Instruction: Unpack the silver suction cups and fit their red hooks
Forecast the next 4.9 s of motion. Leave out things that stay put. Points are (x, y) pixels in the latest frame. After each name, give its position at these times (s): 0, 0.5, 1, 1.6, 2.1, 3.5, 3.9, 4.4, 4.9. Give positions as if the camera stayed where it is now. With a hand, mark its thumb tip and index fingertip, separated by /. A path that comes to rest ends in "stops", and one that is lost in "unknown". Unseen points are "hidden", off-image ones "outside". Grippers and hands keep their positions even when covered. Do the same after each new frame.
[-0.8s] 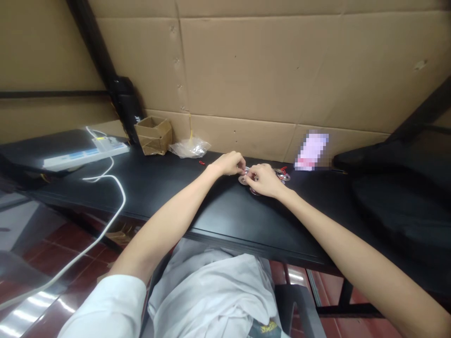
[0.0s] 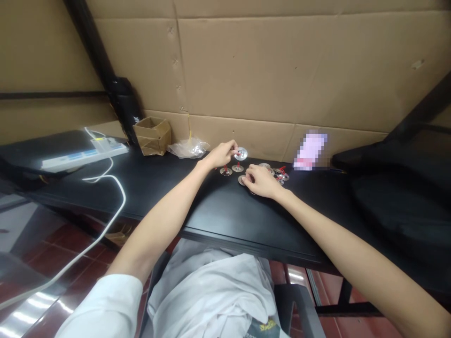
silver suction cup with red hook: (241, 154) (241, 165) hidden hidden hidden hidden hidden hidden hidden
silver suction cup with red hook: (225, 171) (225, 171) (225, 171) (232, 162) (236, 172) (232, 173) hidden hidden hidden
left hand: (235, 153)/(237, 154) (245, 165)/(245, 167) (217, 163)/(222, 162) (238, 160)/(236, 157) (252, 163)/(245, 169) (239, 175)/(239, 167) (237, 168)/(239, 169) (251, 164)/(248, 167) (250, 169)/(247, 175)
right hand: (244, 178)/(250, 183) (243, 171)/(243, 175) (243, 174)/(239, 173) (246, 169)/(245, 170) (242, 174)/(241, 176) (244, 178)/(247, 182) (249, 176)/(248, 175) (250, 167)/(249, 171) (250, 169)/(251, 177)

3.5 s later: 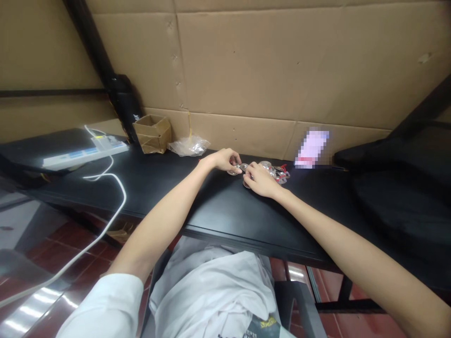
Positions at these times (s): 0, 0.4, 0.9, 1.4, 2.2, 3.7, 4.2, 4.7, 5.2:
left hand: (240, 173)/(240, 165) (238, 166)/(239, 167) (252, 162)/(249, 165) (251, 167)/(248, 173) (245, 165)/(243, 168) (251, 172)/(253, 165) (247, 169)/(249, 166) (244, 170)/(246, 168) (242, 163)/(243, 163)
right hand: (245, 176)/(248, 180) (250, 174)/(249, 173) (251, 164)/(250, 169) (251, 167)/(252, 174) (245, 173)/(244, 172) (252, 169)/(254, 169) (249, 172)/(251, 178) (255, 163)/(254, 174) (261, 161)/(260, 165)

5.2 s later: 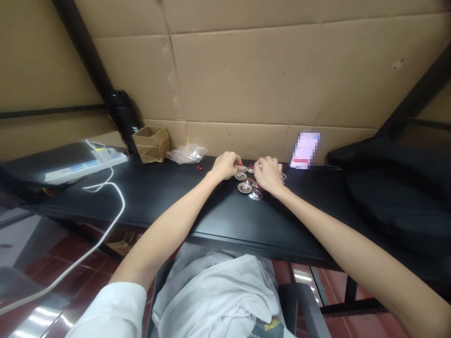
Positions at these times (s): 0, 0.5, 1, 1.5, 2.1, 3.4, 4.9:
small red hook: (238, 165) (206, 160) stops
left hand: (239, 167)/(239, 167) (229, 164)/(229, 160) (245, 159)/(242, 161) (247, 162)/(242, 169) (245, 167)/(240, 175) (240, 172)/(244, 173) (241, 177)/(244, 177)
right hand: (256, 164)/(256, 168) (267, 168)/(266, 170) (261, 162)/(259, 159) (247, 168)/(249, 171) (247, 174)/(249, 180) (248, 174)/(249, 181) (250, 174)/(247, 175)

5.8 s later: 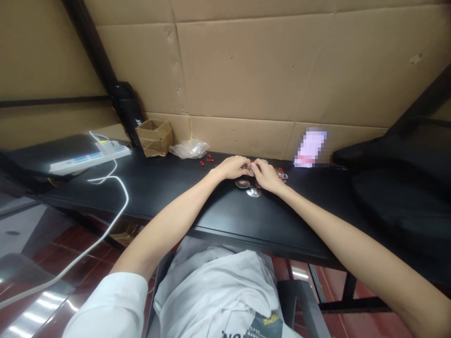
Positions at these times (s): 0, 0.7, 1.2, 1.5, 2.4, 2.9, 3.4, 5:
left hand: (252, 174)/(246, 172) (255, 172)/(251, 174) (248, 168)/(245, 172) (249, 164)/(242, 172) (247, 165)/(240, 172) (219, 159)/(220, 154) (233, 165)/(233, 166) (219, 163)/(221, 160)
right hand: (252, 163)/(254, 170) (256, 172)/(250, 172) (249, 170)/(248, 174) (240, 174)/(245, 170) (240, 176)/(246, 172) (241, 176)/(243, 171) (249, 173)/(246, 171) (249, 173)/(246, 171)

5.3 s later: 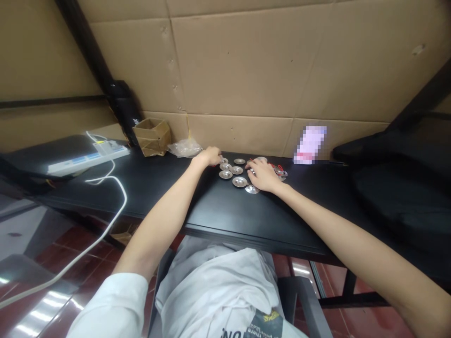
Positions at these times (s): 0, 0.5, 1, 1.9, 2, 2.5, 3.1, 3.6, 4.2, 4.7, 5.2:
silver suction cup: (239, 181) (239, 181) (239, 181) (239, 181) (239, 181) (239, 181) (239, 181) (240, 185) (248, 174) (248, 174) hidden
silver suction cup: (237, 170) (237, 170) (252, 169) (236, 167) (235, 166) (232, 162) (232, 162) (232, 162) hidden hidden hidden
left hand: (222, 159)/(221, 156) (239, 162)/(243, 158) (258, 171)/(254, 164) (238, 174)/(242, 165) (238, 170)/(242, 166) (229, 157)/(233, 151) (231, 167)/(230, 161) (230, 166)/(232, 159) (231, 164)/(237, 162) (251, 169)/(249, 160) (257, 168)/(260, 162)
right hand: (248, 170)/(245, 169) (257, 166)/(253, 162) (260, 168)/(257, 164) (250, 167)/(248, 169) (252, 164)/(247, 161) (263, 163)/(256, 163) (261, 166)/(255, 167) (241, 193)/(236, 181) (267, 159)/(259, 158) (267, 165)/(265, 149) (266, 174)/(262, 171)

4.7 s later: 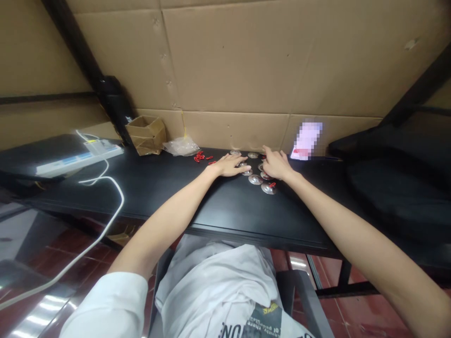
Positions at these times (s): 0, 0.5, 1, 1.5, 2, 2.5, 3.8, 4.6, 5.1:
silver suction cup with red hook: hidden hidden hidden (268, 164) (268, 164) (250, 161) hidden hidden hidden
left hand: (248, 167)/(247, 157) (255, 165)/(257, 159) (260, 168)/(259, 153) (247, 162)/(251, 160) (255, 167)/(258, 168) (255, 163)/(251, 165) (214, 153)/(208, 152) (237, 162)/(240, 161) (256, 154)/(251, 159)
right hand: (264, 162)/(262, 146) (263, 171)/(259, 168) (265, 159)/(261, 154) (280, 176)/(272, 169) (267, 164)/(268, 163) (252, 160)/(252, 160) (257, 169)/(253, 163) (261, 169)/(264, 169) (257, 148)/(257, 151)

